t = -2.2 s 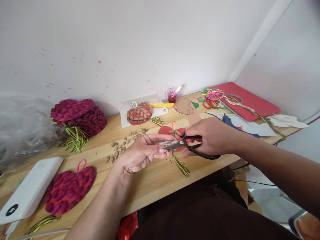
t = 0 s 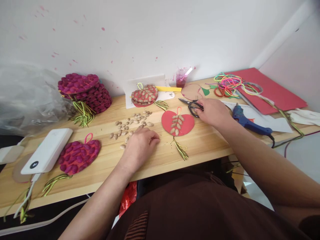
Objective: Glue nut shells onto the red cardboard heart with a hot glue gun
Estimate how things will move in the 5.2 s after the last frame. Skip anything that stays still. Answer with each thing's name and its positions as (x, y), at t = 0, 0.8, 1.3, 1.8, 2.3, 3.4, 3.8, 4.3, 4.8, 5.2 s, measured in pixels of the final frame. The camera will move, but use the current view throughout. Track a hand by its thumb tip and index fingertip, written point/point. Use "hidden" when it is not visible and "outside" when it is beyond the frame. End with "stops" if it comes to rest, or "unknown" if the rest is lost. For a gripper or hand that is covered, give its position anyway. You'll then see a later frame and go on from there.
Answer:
blue hot glue gun: (246, 121) (246, 120) (245, 120) (240, 114) (229, 102) (206, 91) (208, 90) stops
left hand: (157, 138)/(159, 140) (142, 138)/(142, 138) (131, 137)/(132, 140) (115, 132)/(116, 136) (94, 89)/(108, 101) (129, 106)/(132, 107) (118, 104)/(121, 110) (132, 115)/(137, 115) (133, 116)/(138, 116) (130, 113)/(133, 114)
right hand: (196, 109)/(196, 106) (241, 125)/(248, 113) (248, 124)/(252, 114) unknown

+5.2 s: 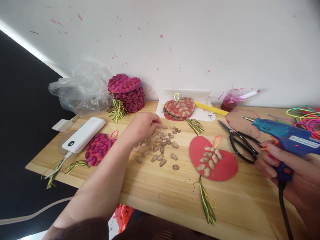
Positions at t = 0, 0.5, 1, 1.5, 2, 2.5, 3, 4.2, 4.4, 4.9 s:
blue hot glue gun: (290, 139) (286, 141) (282, 142) (279, 144) (266, 144) (264, 146) (260, 148) (252, 149) stops
red cardboard heart with tassel: (213, 159) (213, 159) (213, 159) (213, 159) (213, 159) (213, 159) (218, 169) (220, 175) stops
tan nut shell: hidden hidden hidden hidden (159, 127) (193, 142) (195, 157) (206, 152) hidden hidden
left hand: (157, 124)/(160, 126) (145, 115)/(148, 121) (157, 125)/(158, 124) (155, 125)/(160, 126) (157, 126)/(159, 128) (189, 139)/(189, 141) (193, 154)/(193, 156) (202, 150)/(202, 151) (200, 146)/(200, 149) (205, 148)/(206, 150)

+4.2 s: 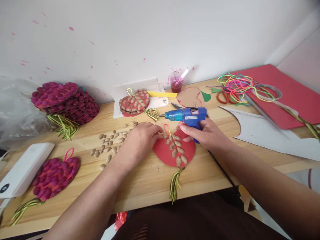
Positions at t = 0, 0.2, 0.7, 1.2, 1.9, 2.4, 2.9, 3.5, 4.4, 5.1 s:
blue hot glue gun: (189, 118) (189, 118) (189, 118) (189, 118) (190, 117) (193, 122) (193, 126) stops
tan nut shell: (163, 135) hidden hidden hidden hidden (155, 122) stops
left hand: (159, 134)/(161, 135) (155, 131)/(158, 133) (158, 131)/(161, 133) (162, 137)/(166, 138) (162, 134)/(165, 138) (156, 122)/(154, 124) stops
right hand: (178, 126)/(179, 126) (178, 126)/(179, 124) (179, 126)/(179, 123) (178, 127)/(180, 126) (179, 125)/(180, 124) (182, 131)/(185, 138) (182, 135)/(190, 145) stops

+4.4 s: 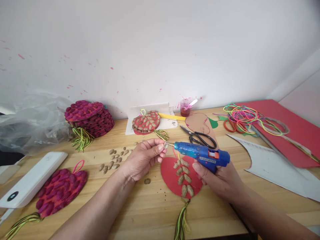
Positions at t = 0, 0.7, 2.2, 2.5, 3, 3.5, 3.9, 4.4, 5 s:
right hand: (192, 165)/(201, 175) (193, 164)/(201, 174) (193, 162)/(203, 174) (193, 162)/(203, 174) (192, 165)/(200, 175) (191, 168)/(196, 175) (191, 168)/(195, 174) (191, 168)/(193, 173) (191, 168)/(192, 171)

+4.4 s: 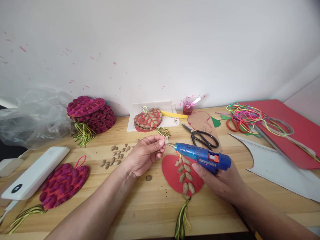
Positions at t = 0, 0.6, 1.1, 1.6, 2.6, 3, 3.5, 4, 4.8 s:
blue hot glue gun: (204, 157) (204, 157) (204, 152) (206, 141) (202, 142) stops
tan nut shell: (166, 139) (166, 139) (165, 138) (176, 156) hidden hidden (176, 155) stops
left hand: (167, 142)/(164, 141) (167, 142)/(165, 141) (166, 141)/(164, 141) (173, 154)/(179, 157) (171, 158)/(178, 160) (171, 157)/(177, 159) (170, 154)/(177, 154) (170, 154)/(176, 155) (171, 154)/(176, 157)
right hand: (193, 166)/(195, 171) (193, 166)/(194, 169) (194, 158)/(199, 166) (195, 144)/(194, 147) (191, 146)/(190, 150) stops

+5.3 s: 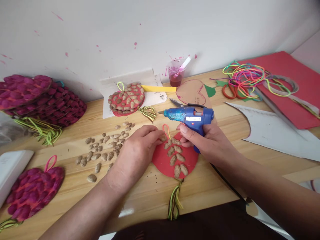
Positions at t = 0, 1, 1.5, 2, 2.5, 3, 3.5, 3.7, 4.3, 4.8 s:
left hand: (157, 138)/(166, 136) (157, 139)/(165, 137) (155, 139)/(163, 135) (157, 146)/(162, 135) (156, 147)/(164, 139) (157, 142)/(164, 139) (153, 150)/(165, 145) (153, 150)/(166, 147) (158, 151)/(162, 148) (158, 152)/(161, 152)
right hand: (178, 127)/(181, 131) (178, 127)/(180, 131) (178, 127)/(180, 133) (181, 127)/(180, 131) (180, 128)/(181, 133) (180, 128)/(182, 132) (180, 128)/(180, 130) (179, 128)/(179, 130) (178, 127)/(181, 122) (177, 128)/(178, 126)

